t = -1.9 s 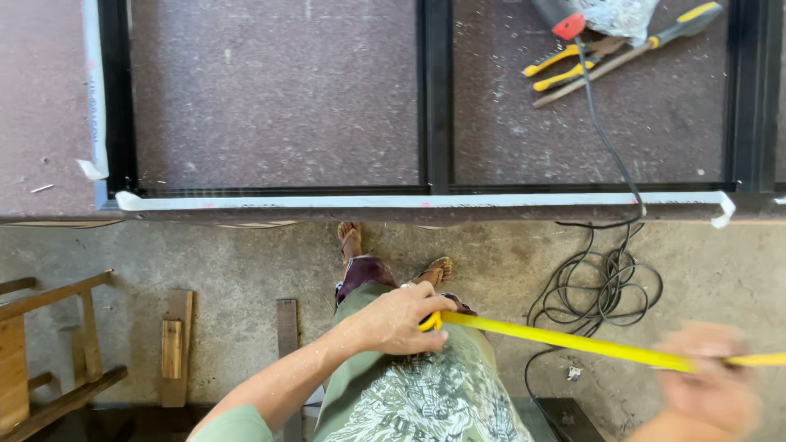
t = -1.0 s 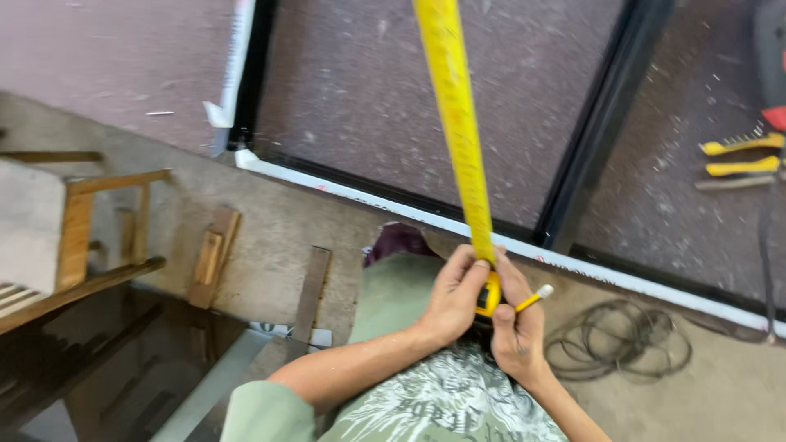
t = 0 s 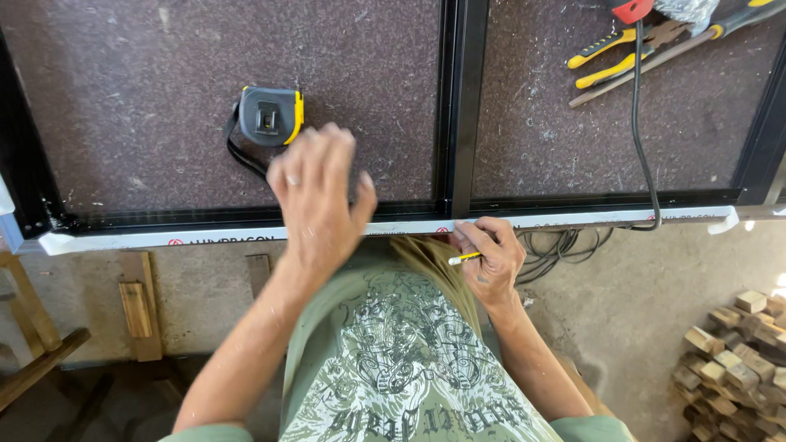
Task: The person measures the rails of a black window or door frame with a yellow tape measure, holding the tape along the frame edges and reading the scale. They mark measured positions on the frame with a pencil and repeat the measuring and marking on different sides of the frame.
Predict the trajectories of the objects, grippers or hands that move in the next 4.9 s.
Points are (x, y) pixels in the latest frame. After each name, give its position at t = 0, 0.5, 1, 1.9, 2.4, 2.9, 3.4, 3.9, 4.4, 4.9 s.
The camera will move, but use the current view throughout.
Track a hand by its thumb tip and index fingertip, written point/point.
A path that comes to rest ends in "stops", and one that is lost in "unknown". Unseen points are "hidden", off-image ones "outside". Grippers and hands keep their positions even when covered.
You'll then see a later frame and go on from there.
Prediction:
yellow and grey tape measure: (270, 117) (270, 117) (270, 117) (270, 117) (270, 117) (270, 117) (379, 206) (475, 283) (477, 296) (505, 279)
yellow and black pencil: (467, 257) (468, 264) (481, 258) (476, 253) (469, 265) (512, 251) (621, 229) (534, 295) hidden hidden
left hand: (363, 180)/(344, 136) (406, 228)/(409, 203) (409, 229)/(411, 209) (440, 236)/(442, 229) (457, 247)/(437, 241) (399, 231)/(391, 233) (311, 142)/(282, 61) (501, 298)/(461, 247) (463, 308)/(437, 293) (55, 207)/(1, 225)
right hand: (460, 230)/(461, 220) (458, 231)/(463, 225) (462, 228)/(466, 225) (458, 233)/(462, 221) (454, 231)/(460, 227) (501, 230)/(500, 223) (606, 205)/(585, 199) (514, 281)/(472, 250) (481, 323)/(450, 259) (530, 251)/(515, 216)

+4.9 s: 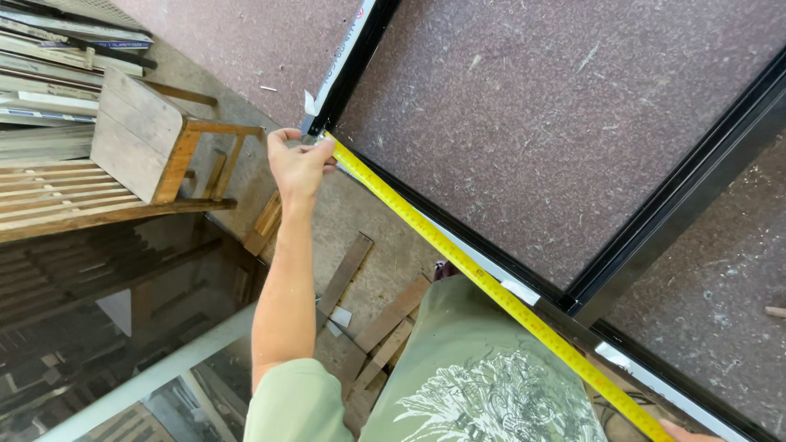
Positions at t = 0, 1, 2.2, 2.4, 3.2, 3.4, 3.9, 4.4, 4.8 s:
yellow and grey tape measure: (591, 417) (682, 435) (686, 431) (686, 431) (685, 431) (685, 431) (687, 431) (684, 430) outside
left hand: (330, 133)/(298, 125) (311, 129)/(293, 110) (590, 316)/(575, 302) (591, 316)/(576, 301) (591, 316)/(575, 305) (591, 316)/(574, 305) (596, 316)/(576, 298) (593, 311)/(575, 293) (589, 318)/(582, 263)
right hand: (621, 421)/(627, 377) outside/(654, 403) outside/(653, 403) outside/(652, 403) outside/(653, 402) outside/(652, 402) outside/(653, 401) outside/(655, 400) outside/(651, 411)

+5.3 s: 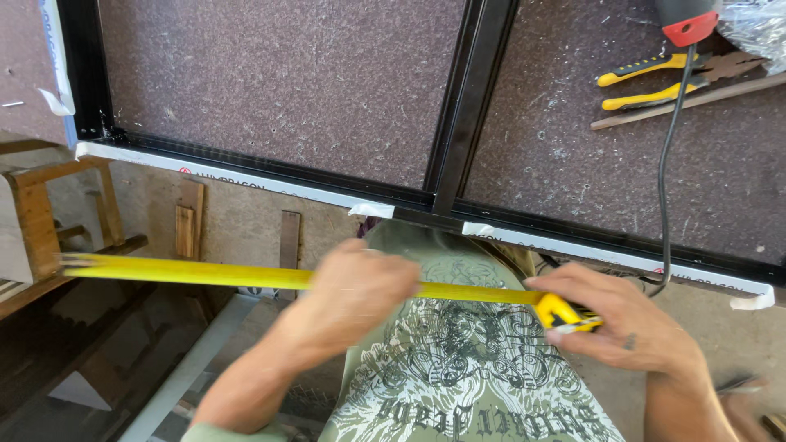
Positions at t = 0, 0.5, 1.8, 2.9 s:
yellow and grey tape measure: (562, 313) (580, 235) (602, 198) (602, 198)
yellow and black pencil: (577, 325) (561, 243) (495, 300) (488, 298)
left hand: (396, 287)/(400, 289) (520, 238)/(531, 218) (406, 233)/(416, 229) (405, 225)/(417, 228)
right hand: (555, 339)/(534, 279) (551, 243)/(577, 203) (462, 252)/(464, 247) (457, 249)/(458, 245)

